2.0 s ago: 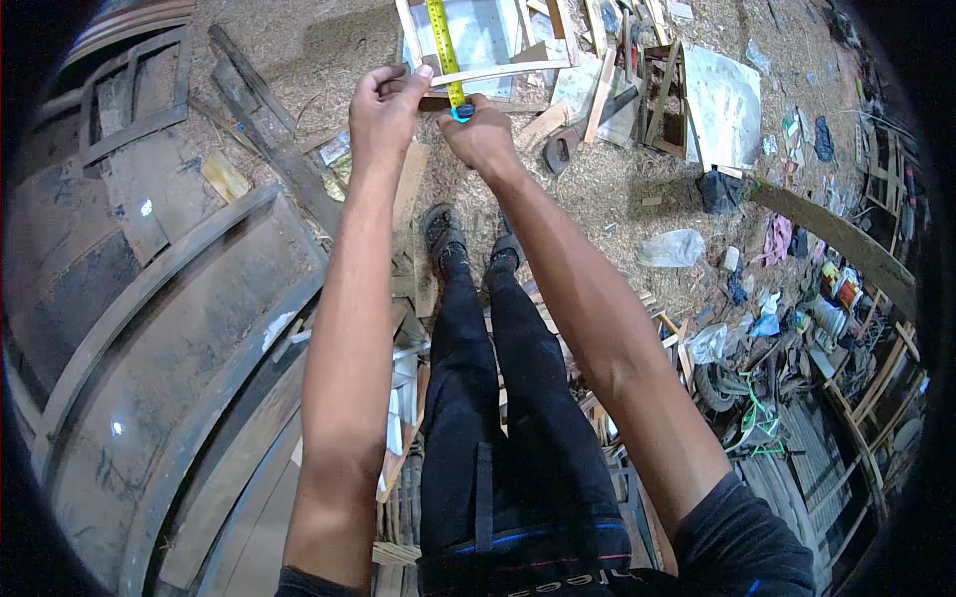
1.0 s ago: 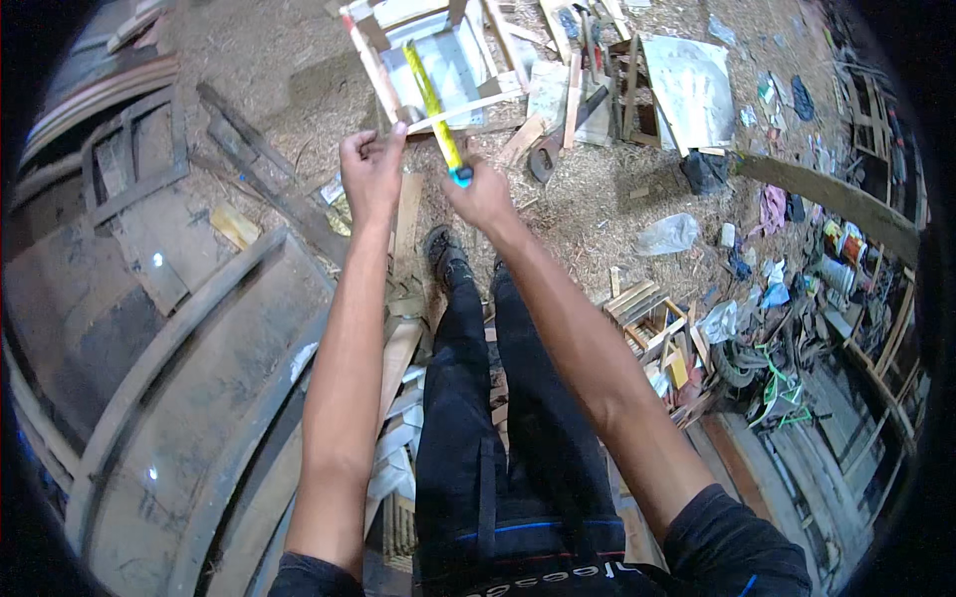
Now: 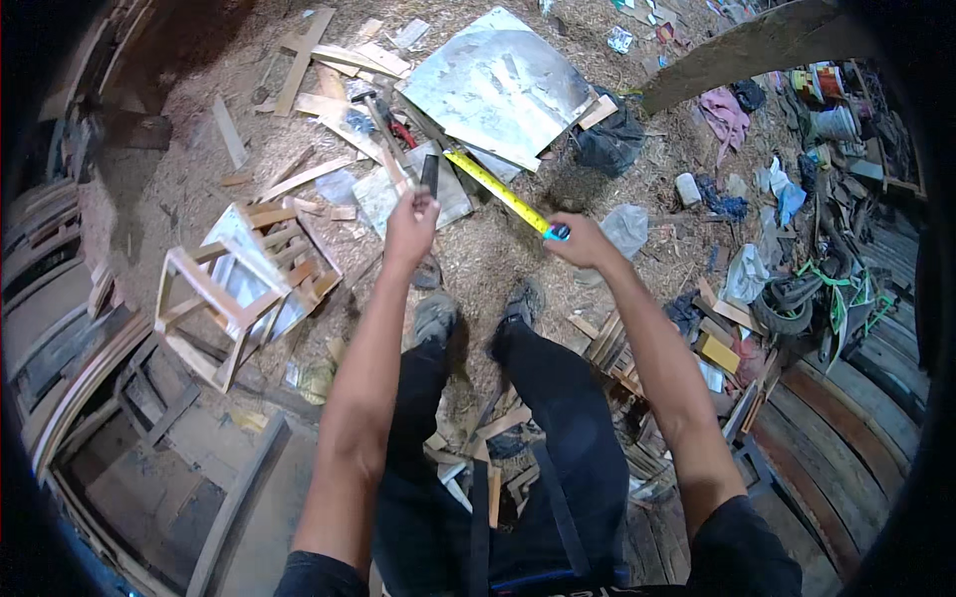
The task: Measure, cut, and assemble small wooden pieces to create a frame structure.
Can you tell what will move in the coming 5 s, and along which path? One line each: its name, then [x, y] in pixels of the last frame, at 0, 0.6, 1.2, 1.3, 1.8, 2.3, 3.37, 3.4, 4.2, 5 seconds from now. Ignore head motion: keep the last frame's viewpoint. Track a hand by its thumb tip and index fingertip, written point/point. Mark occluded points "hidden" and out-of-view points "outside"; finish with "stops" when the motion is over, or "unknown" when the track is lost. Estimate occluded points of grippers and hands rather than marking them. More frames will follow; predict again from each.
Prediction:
pink and teal tape measure: [559, 233] [579, 162] [587, 155] stops
short pale wooden strip: [494, 148] [495, 152] [500, 146] [501, 147] [502, 147] [501, 149] [500, 148] [504, 148] [514, 151] [514, 149]
left hand: [436, 204]/[426, 191] [449, 136]/[462, 108] [445, 129]/[453, 112] [446, 130]/[455, 114] [444, 129]/[452, 113] [451, 135]/[452, 116] [458, 136]/[469, 110] [462, 136]/[472, 109] [514, 149]/[535, 147] [514, 148]/[536, 148]
right hand: [548, 243]/[550, 224] [568, 169]/[560, 154] [572, 159]/[564, 145] stops

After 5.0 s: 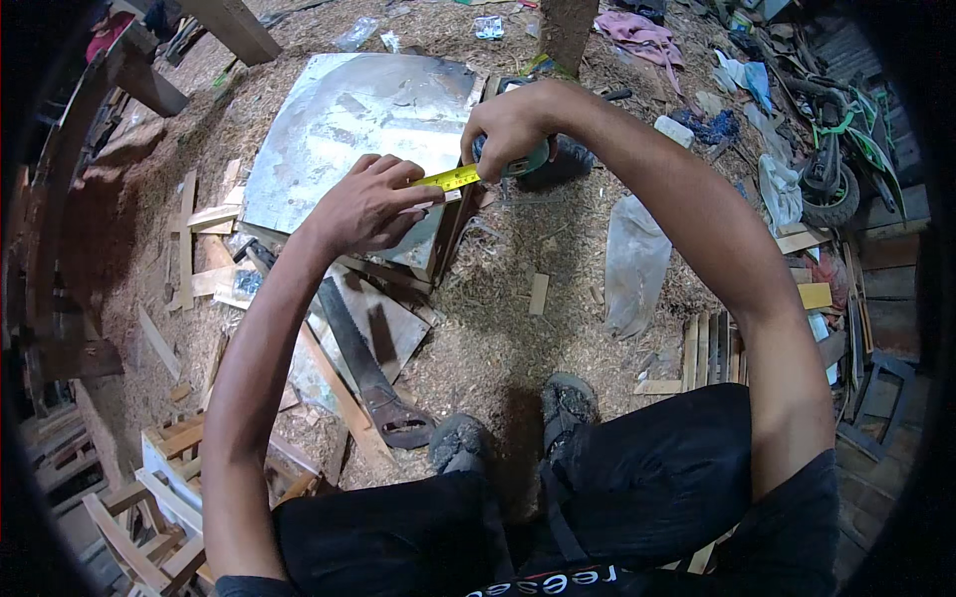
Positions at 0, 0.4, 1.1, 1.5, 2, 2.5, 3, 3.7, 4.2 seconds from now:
pink and teal tape measure: [517, 157] [514, 156] [488, 141] [438, 118] [404, 111] [433, 99] [406, 131] [495, 136] [501, 134]
short pale wooden strip: [397, 210] [393, 212] [385, 207] [377, 207] [348, 211] [351, 194] [353, 197] [365, 191] [369, 191]
left hand: [414, 212]/[442, 194] [415, 212]/[442, 196] [421, 208]/[443, 193] [412, 212]/[437, 192] [390, 219]/[413, 188] [392, 197]/[408, 173] [376, 142]/[381, 137] [285, 200]/[283, 209] [294, 203]/[295, 202]
right hand: [494, 180]/[482, 167] [495, 178]/[478, 164] [484, 171]/[479, 141] [425, 139]/[420, 104] [393, 127]/[388, 92] [417, 117]/[409, 93] [395, 156]/[376, 129] [466, 149]/[459, 141] [472, 146]/[466, 139]

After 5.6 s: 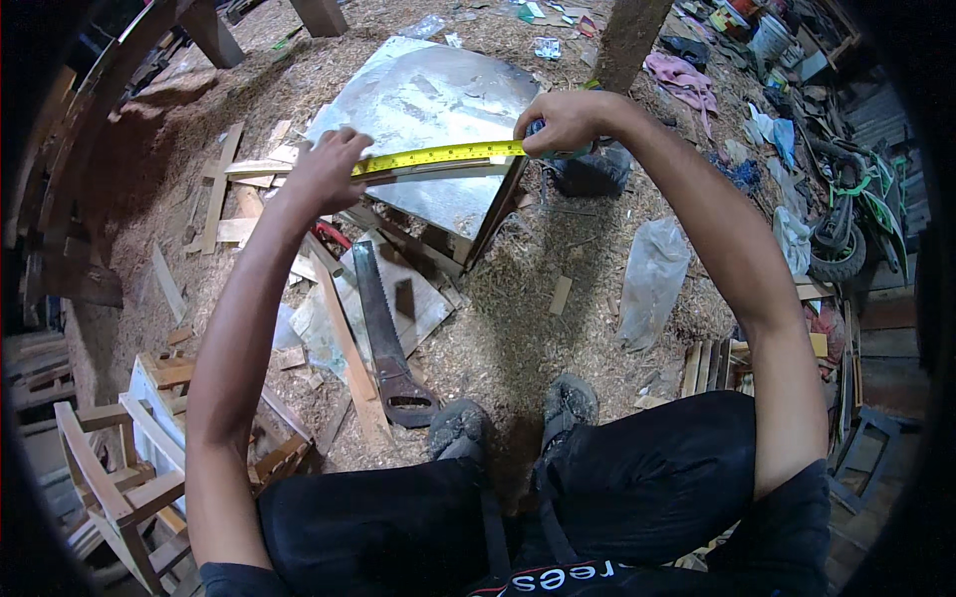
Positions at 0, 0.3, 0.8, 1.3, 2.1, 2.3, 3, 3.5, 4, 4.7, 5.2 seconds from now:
pink and teal tape measure: [554, 142] [551, 142] [558, 143] [558, 142] [558, 143] [557, 143] [553, 140] [551, 128] [592, 135] [548, 121] [467, 116]
short pale wooden strip: [433, 170] [432, 171] [431, 172] [431, 171] [434, 170] [434, 170] [422, 173] [418, 169] [417, 164] [420, 165] [373, 165]
left hand: [360, 177]/[368, 144] [442, 182]/[458, 156] [447, 173]/[477, 162] [437, 174]/[474, 162] [441, 175]/[476, 167] [442, 175]/[475, 168] [436, 176]/[478, 166] [436, 181]/[477, 157] [442, 184]/[469, 155] [437, 174]/[467, 153] [397, 176]/[416, 147]
right hand: [531, 150]/[525, 139] [526, 149]/[521, 141] [525, 153]/[522, 144] [526, 153]/[520, 145] [527, 155]/[522, 148] [526, 153]/[523, 147] [517, 158]/[509, 145] [521, 145]/[514, 132] [562, 136]/[554, 133] [519, 121]/[515, 112] [458, 138]/[451, 101]

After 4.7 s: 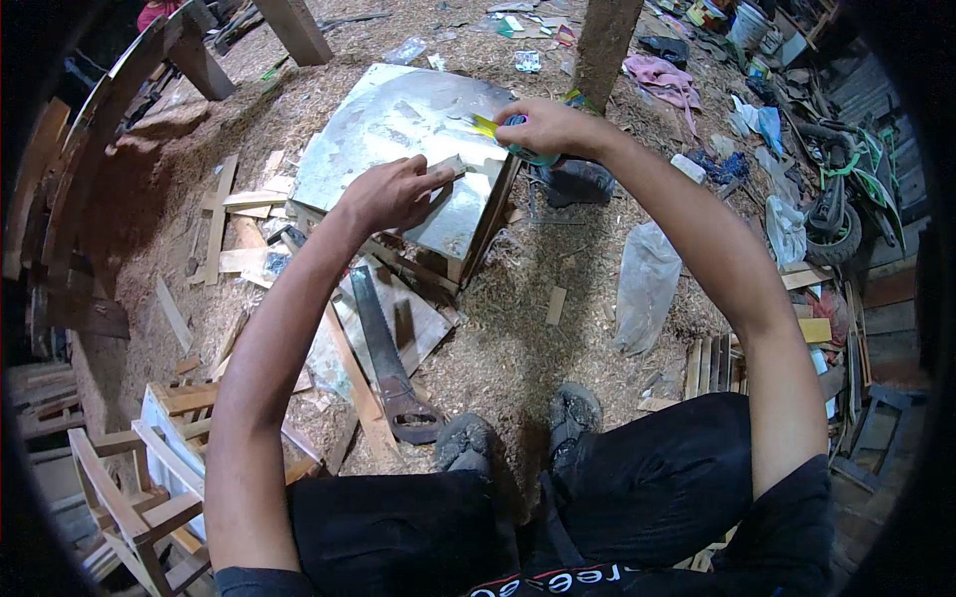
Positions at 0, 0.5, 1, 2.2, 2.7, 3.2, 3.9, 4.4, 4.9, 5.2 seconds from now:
pink and teal tape measure: [526, 137] [450, 139] [382, 144] [325, 157] stops
short pale wooden strip: [408, 190] [364, 193] [296, 225] [306, 306] [331, 187] [313, 177] [381, 187] [381, 186] [434, 196] [433, 193]
hand saw with brown handle: [385, 361] [385, 361] [385, 361] [376, 349] [477, 163] [393, 184] [411, 143] [464, 146] [496, 160] [501, 163]
left hand: [425, 198]/[452, 174] [387, 202]/[403, 172] [316, 208]/[322, 176] [313, 317]/[298, 281] [339, 158]/[340, 119] [315, 146]/[325, 113] [386, 181]/[381, 149] [397, 182]/[399, 146] [447, 201]/[476, 177] [445, 196]/[473, 169]
right hand: [499, 139]/[496, 130] [442, 161]/[434, 124] [371, 175]/[365, 137] [367, 303]/[379, 311] [454, 80]/[465, 95] [376, 114]/[390, 115] [400, 206]/[412, 195] [477, 219]/[493, 207] [524, 238]/[539, 238] [524, 243]/[536, 252]

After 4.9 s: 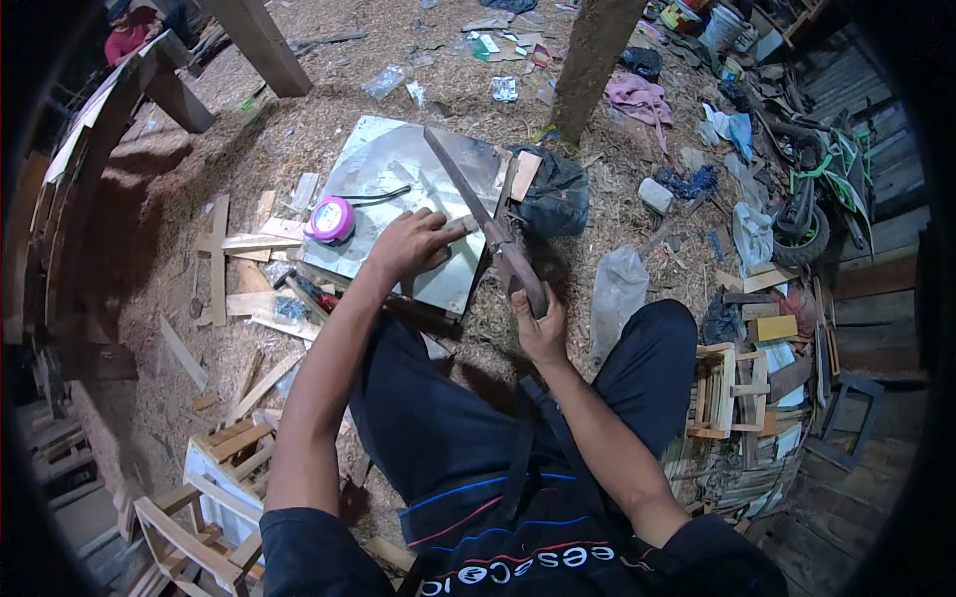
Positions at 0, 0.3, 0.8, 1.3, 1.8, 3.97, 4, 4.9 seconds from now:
pink and teal tape measure: [332, 219] [332, 219] [332, 219] [332, 219] [332, 219] [549, 212] [550, 210] [538, 216]
short pale wooden strip: [430, 248] [430, 247] [432, 251] [423, 235] [449, 232] [431, 240] [433, 240] [448, 241]
hand saw with brown handle: [485, 224] [490, 226] [486, 238] [511, 223] [523, 224] [426, 154] stops
left hand: [441, 251]/[466, 229] [440, 248]/[464, 224] [445, 238]/[457, 214] [456, 221]/[454, 200] [483, 232]/[484, 209] [376, 238]/[373, 235] [376, 237]/[373, 235] [392, 243]/[385, 236]
right hand: [512, 292]/[523, 283] [512, 296]/[521, 295] [507, 298]/[510, 301] [520, 281]/[522, 297] [529, 285]/[532, 303] [549, 228]/[530, 206] [552, 225]/[533, 203] [546, 228]/[520, 211]

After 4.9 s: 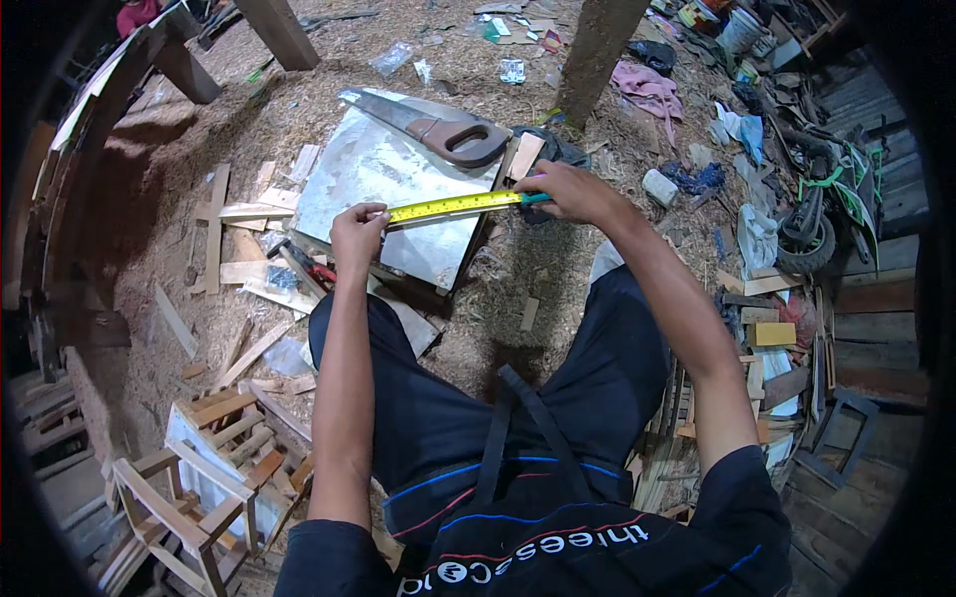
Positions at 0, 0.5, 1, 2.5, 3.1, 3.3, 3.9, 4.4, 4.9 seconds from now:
pink and teal tape measure: [536, 197] [533, 197] [517, 194] [522, 202] [520, 201] [515, 198] [514, 199] [508, 199] [505, 200]
left hand: [386, 217]/[380, 210] [384, 215]/[380, 207] [384, 215]/[380, 208] [435, 230]/[406, 216] [450, 238]/[421, 205] [477, 233]/[469, 199] [466, 224]/[490, 206] [454, 230]/[487, 205] [447, 229]/[481, 207]
right hand: [544, 209]/[518, 191] [546, 208]/[515, 193] [523, 202]/[502, 205] [530, 200]/[503, 199] [528, 203]/[512, 199] [527, 203]/[510, 200] [527, 203]/[504, 201] stops

